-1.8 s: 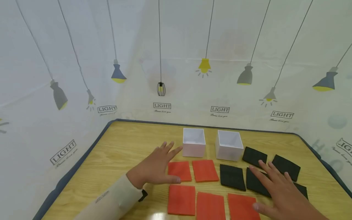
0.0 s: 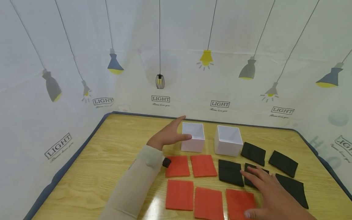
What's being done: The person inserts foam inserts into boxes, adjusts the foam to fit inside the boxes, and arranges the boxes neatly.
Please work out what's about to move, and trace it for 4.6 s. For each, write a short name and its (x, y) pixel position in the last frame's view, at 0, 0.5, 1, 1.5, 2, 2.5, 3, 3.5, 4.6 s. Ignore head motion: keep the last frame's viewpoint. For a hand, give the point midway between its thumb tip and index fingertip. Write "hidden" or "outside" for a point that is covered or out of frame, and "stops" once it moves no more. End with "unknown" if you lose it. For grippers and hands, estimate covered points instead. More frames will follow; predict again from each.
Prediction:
red foam square: (241, 204) (241, 204) (241, 204) (241, 204) (241, 204) (241, 204) (243, 205) (244, 202) (235, 191)
right hand: (239, 184) (240, 195) (241, 198) (241, 199) (239, 199) (238, 200) (239, 202) (242, 199) (233, 187)

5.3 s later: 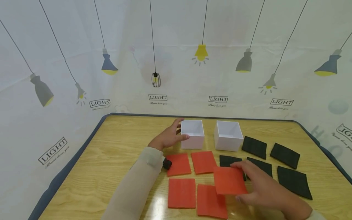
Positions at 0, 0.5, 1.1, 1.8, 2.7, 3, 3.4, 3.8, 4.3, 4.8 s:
red foam square: (230, 181) (225, 167) (219, 154) (213, 144) (206, 137) (204, 135) (202, 131) (199, 127) (196, 125) (194, 124)
right hand: (229, 176) (224, 163) (218, 151) (214, 143) (208, 136) (206, 133) (204, 129) (202, 126) (199, 124) (197, 123)

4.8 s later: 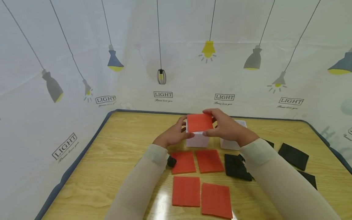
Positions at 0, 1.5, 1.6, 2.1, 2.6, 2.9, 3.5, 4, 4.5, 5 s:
right hand: (202, 121) (201, 123) (200, 123) (199, 123) (200, 132) (198, 138) (197, 137) (194, 135) (194, 136) (193, 137)

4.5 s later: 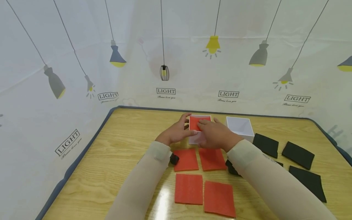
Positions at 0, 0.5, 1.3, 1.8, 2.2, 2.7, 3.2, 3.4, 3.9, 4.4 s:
right hand: (197, 134) (197, 135) (195, 136) (192, 135) (192, 134) (196, 133) (203, 142) (207, 146) (213, 155) (214, 162)

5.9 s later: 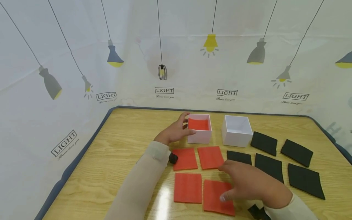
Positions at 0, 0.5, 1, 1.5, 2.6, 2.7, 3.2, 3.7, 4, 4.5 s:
red foam square: (218, 197) (218, 197) (218, 197) (217, 197) (220, 182) (221, 180) (218, 174) (215, 167) (215, 164) (214, 158)
right hand: (217, 181) (218, 187) (221, 194) (220, 197) (222, 180) (222, 178) (220, 167) (217, 162) (217, 159) (216, 153)

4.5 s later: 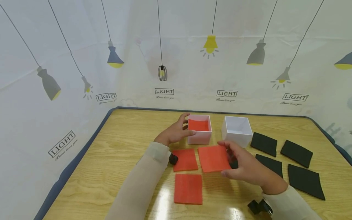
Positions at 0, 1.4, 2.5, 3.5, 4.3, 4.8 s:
red foam square: (214, 159) (209, 134) (203, 122) (199, 119) stops
right hand: (217, 154) (213, 132) (208, 121) (202, 117) (202, 119) (203, 120)

